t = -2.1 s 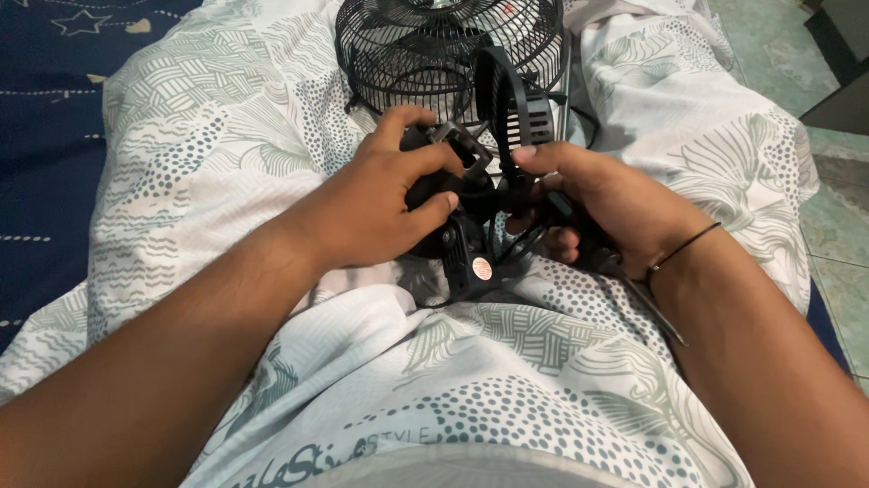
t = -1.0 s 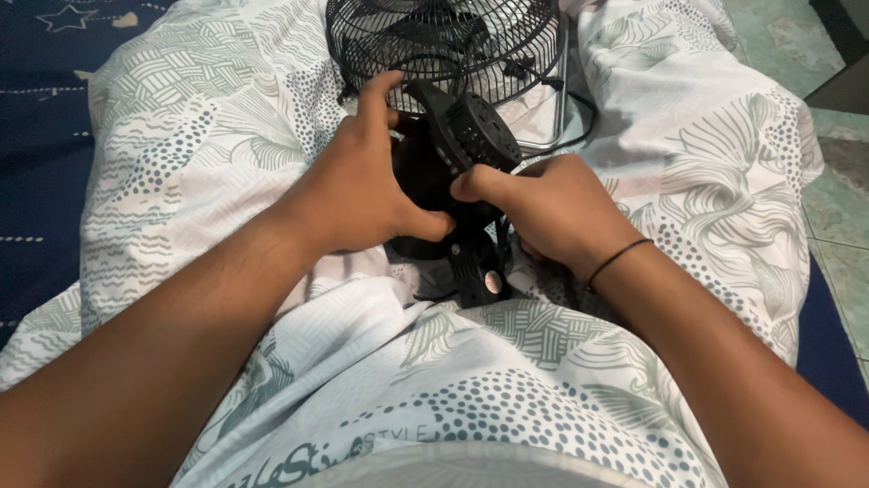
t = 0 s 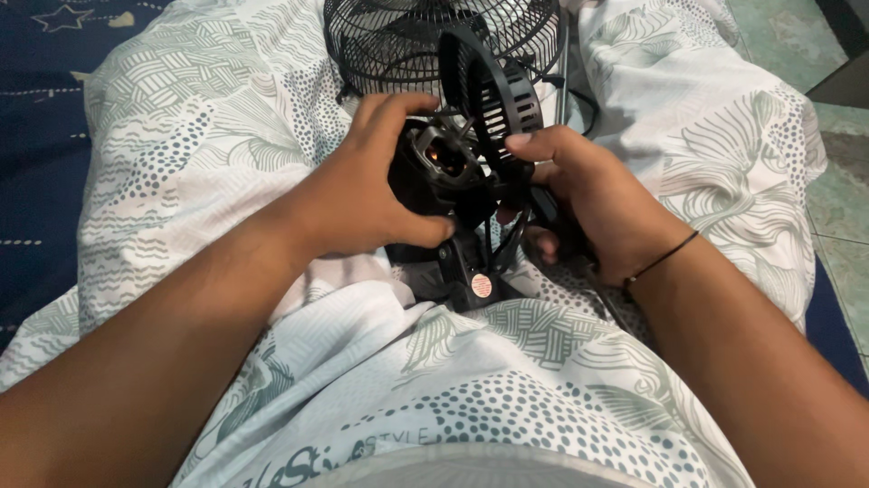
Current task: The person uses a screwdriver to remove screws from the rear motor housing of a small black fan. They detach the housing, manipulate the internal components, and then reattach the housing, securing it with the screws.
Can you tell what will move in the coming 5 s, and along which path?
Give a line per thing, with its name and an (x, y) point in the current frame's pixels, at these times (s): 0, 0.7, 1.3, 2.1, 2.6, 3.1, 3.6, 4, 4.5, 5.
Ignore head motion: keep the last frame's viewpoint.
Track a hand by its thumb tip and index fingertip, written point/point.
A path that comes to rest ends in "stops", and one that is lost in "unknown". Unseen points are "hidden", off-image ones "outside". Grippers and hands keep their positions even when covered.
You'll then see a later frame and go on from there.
black fan motor body: (437, 183) (441, 208) (419, 218) (411, 236) (409, 242) (406, 248) stops
black vented rear motor cover: (496, 102) (486, 107) (463, 130) (439, 157) (440, 160) (435, 187) (427, 188) stops
black-handled screwdriver: (577, 258) (561, 249) hidden hidden hidden hidden hidden hidden hidden hidden
left hand: (441, 231)/(433, 99) (461, 187)/(449, 180) (446, 195)/(390, 102) (430, 118)/(438, 138) (420, 127)/(432, 141) (425, 166)/(422, 114) (422, 174)/(415, 123) (436, 155)/(412, 129) (428, 156)/(406, 126) (420, 146)/(406, 129)
right hand: (524, 140)/(501, 202) (502, 152)/(486, 193) (460, 202)/(493, 216) (423, 231)/(487, 247) (415, 236)/(482, 246) (418, 271)/(484, 269) (409, 279)/(475, 268) (410, 272)/(477, 271) (412, 280)/(476, 269) (411, 276)/(489, 262)

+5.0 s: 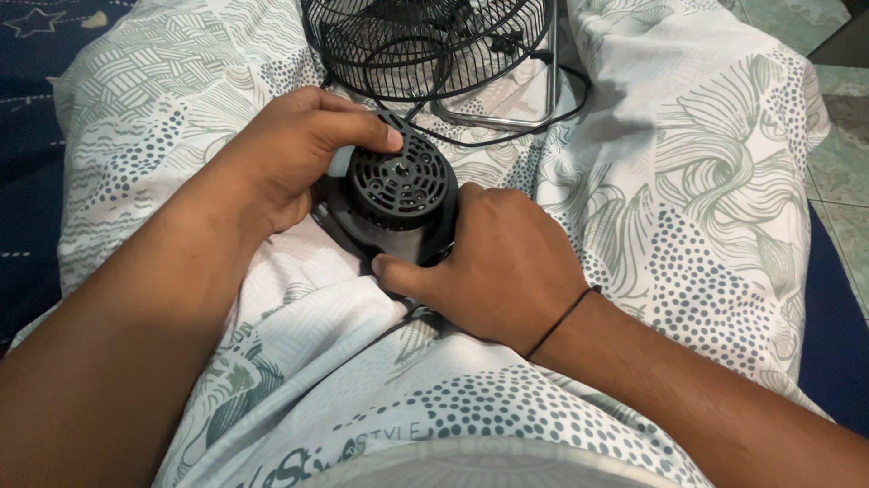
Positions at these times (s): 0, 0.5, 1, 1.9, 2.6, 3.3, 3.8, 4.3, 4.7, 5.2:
black fan motor body: (377, 244) (382, 244) (389, 238) (409, 234) (399, 168) (384, 136) (376, 175) (397, 214) stops
black vented rear motor cover: (399, 179) (403, 180) (415, 177) (447, 146) (373, 77) (342, 78) (377, 99) (414, 140) (412, 138) (419, 140)
black-handled screwdriver: hidden hidden hidden hidden (565, 238) (608, 256) (615, 127) (577, 65) (571, 70) (557, 79)
black power cord: (547, 126) (547, 126) (547, 126) (547, 126) (486, 161) (586, 65) (502, 179) stops
left hand: (391, 134)/(378, 117) (397, 143)/(375, 121) (418, 148)/(404, 179) (470, 134)/(450, 168) (330, 63)/(427, 98) (307, 51)/(409, 96) (366, 91)/(397, 91) (411, 137)/(404, 132) (412, 134)/(418, 138) (420, 139)/(399, 135)
right hand: (387, 270)/(470, 251) (398, 275)/(461, 261) (407, 269)/(464, 256) (438, 225)/(488, 223) (497, 140)/(488, 176) (632, 106)/(598, 170) (628, 61)/outside (584, 43)/outside (577, 51)/(635, 8) (592, 49)/(622, 10)

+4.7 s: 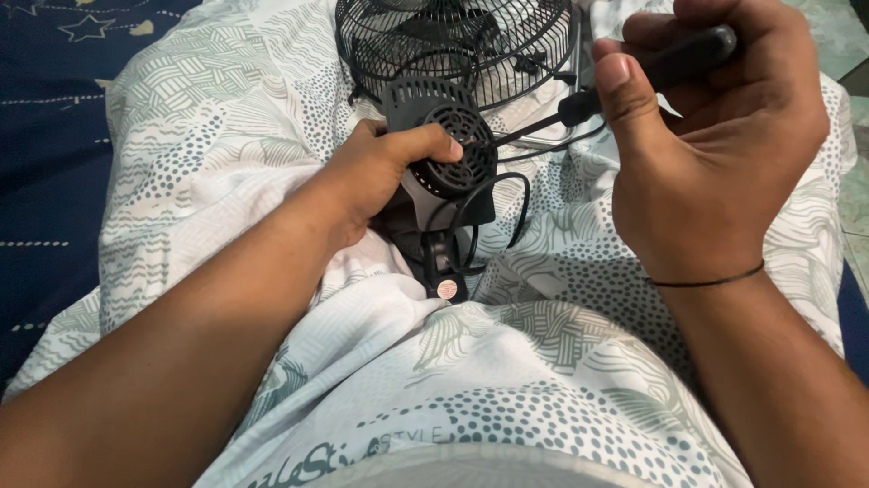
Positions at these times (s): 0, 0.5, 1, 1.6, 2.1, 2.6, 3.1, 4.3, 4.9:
black-handled screwdriver: (608, 95) (595, 103) (592, 101) (594, 103) (587, 89) (591, 89) (581, 101) (584, 105) (575, 99)
left hand: (449, 146)/(451, 149) (456, 151)/(432, 145) (459, 150)/(424, 141) (459, 153)/(430, 143) (455, 156)/(445, 152) (457, 157)/(411, 141) (457, 154)/(420, 145) (455, 159)/(428, 147) (455, 157)/(432, 149)
right hand: (615, 78)/(673, 42) (631, 77)/(661, 43) (608, 74)/(651, 14) (606, 65)/outside (614, 54)/outside (609, 47)/outside (599, 79)/outside (597, 77)/outside (587, 74)/outside

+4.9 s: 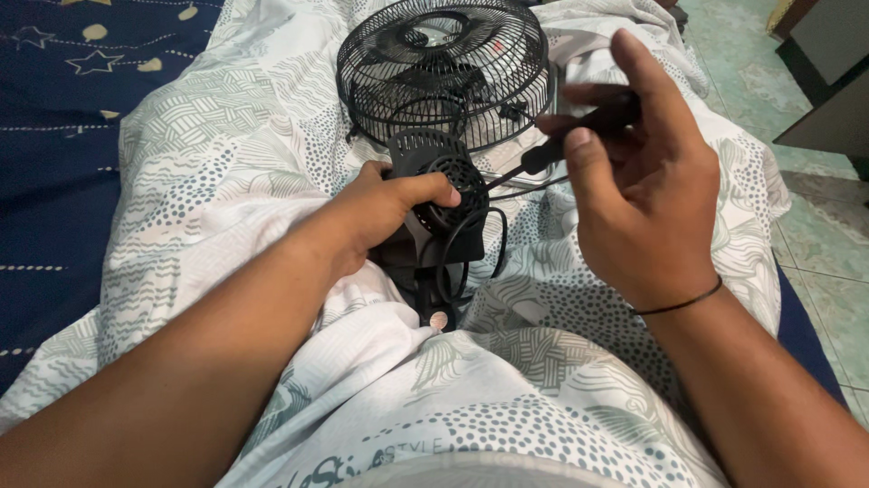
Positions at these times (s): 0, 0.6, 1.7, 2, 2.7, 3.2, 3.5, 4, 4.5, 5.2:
black fan motor body: (421, 252) (420, 252) (422, 253) (422, 250) (418, 247) (423, 243) (418, 211) (382, 159) (392, 167) (385, 158)
black vented rear motor cover: (441, 191) (441, 193) (446, 194) (446, 192) (442, 189) (445, 183) (416, 142) (353, 105) (361, 116) (348, 104)
black-handled screwdriver: (557, 148) (562, 149) (569, 154) (563, 158) (557, 158) (568, 144) (616, 170) (658, 192) (615, 159) (492, 131)
black power cord: (504, 230) (504, 229) (504, 231) (505, 229) (501, 227) (506, 225) (493, 221) (585, 118) (572, 189) (506, 289)
left hand: (451, 193)/(428, 184) (451, 193)/(434, 185) (455, 198)/(417, 179) (456, 195)/(436, 183) (451, 191)/(440, 186) (445, 178)/(449, 183) (402, 130)/(443, 153) (319, 93)/(396, 112) (325, 97)/(409, 131) (297, 112)/(417, 118)
right hand: (566, 128)/(628, 34) (571, 126)/(617, 56) (569, 139)/(616, 74) (564, 158)/(587, 102) (546, 153)/(588, 122) (581, 134)/(622, 101) (599, 102)/(592, 75) (600, 118)/(589, 130) (555, 209)/(573, 149) (416, 131)/(420, 118)

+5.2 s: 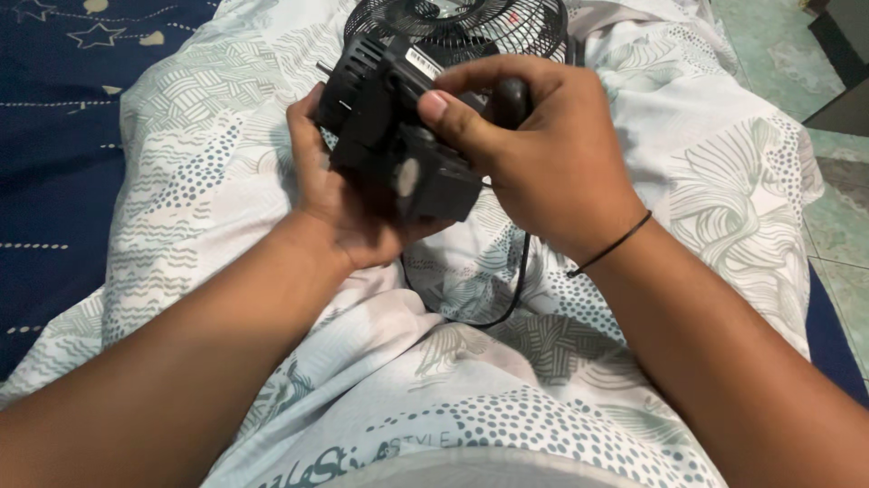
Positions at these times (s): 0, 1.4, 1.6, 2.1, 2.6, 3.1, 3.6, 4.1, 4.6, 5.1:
black fan motor body: (396, 138) (428, 159) (426, 145) (367, 109) (405, 157) (421, 179) (422, 180) stops
black vented rear motor cover: (358, 81) (398, 98) (392, 89) (320, 54) (397, 97) (430, 132) (432, 129) (441, 132) stops
black-handled screwdriver: (512, 108) (541, 171) (569, 185) (535, 223) (449, 286) (537, 268) (548, 261) (487, 248) (539, 269) (542, 268)
black power cord: (521, 278) (533, 285) (539, 282) (417, 238) (533, 173) (528, 196) (530, 190) (537, 169) (527, 194) (525, 192)
left hand: (305, 90)/(430, 97) (359, 87)/(462, 125) (344, 80)/(448, 110) (298, 42)/(359, 45) (381, 83)/(419, 93) (417, 112)/(443, 126) (420, 114)/(448, 131) (427, 118)/(451, 136) stops
right hand: (430, 108)/(435, 95) (476, 137)/(483, 142) (527, 125)/(515, 116) (493, 222)/(476, 211) (475, 301)/(465, 300) (445, 325)/(442, 319) (451, 317)/(453, 317) (466, 292)/(470, 286) (449, 320)/(449, 321) (455, 338)/(455, 333)

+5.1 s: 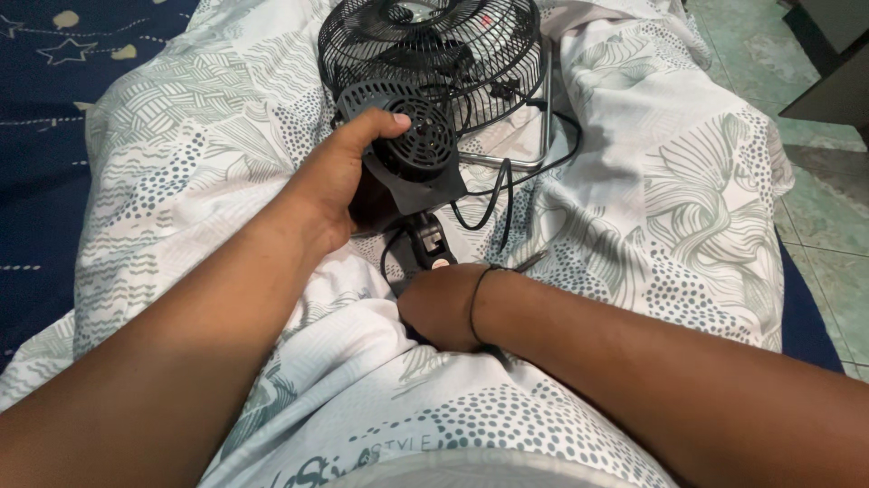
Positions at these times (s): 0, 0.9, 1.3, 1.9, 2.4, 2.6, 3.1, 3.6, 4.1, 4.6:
black vented rear motor cover: (410, 136) (410, 127) (410, 127) (411, 127) (412, 125) (412, 127) (413, 128) (422, 133) (422, 130) (385, 151)
black-handled screwdriver: (523, 264) (452, 230) (448, 233) (450, 245) (451, 254) (453, 256) (452, 267) (448, 278) (450, 267) (465, 272)
black power cord: (500, 190) (491, 162) (484, 164) (484, 166) (485, 167) (485, 168) (485, 172) (482, 179) (494, 172) (473, 187)
small dark screws: hidden (417, 267) (421, 273) (428, 295) (427, 303) (428, 305) (429, 313) (431, 323) hidden hidden
left hand: (399, 120)/(426, 137) (392, 111)/(422, 137) (393, 111)/(421, 136) (393, 111)/(421, 137) (394, 110)/(422, 135) (394, 112)/(422, 137) (396, 111)/(424, 136) (365, 93)/(409, 128) (359, 96)/(387, 127) (419, 295)/(421, 288)
right hand: (439, 339)/(440, 334) (431, 285)/(420, 279) (437, 284)/(417, 279) (445, 294)/(417, 289) (448, 306)/(419, 298) (450, 307)/(419, 301) (450, 321)/(421, 305) (445, 329)/(429, 319) (451, 311)/(437, 299) (490, 301)/(481, 286)

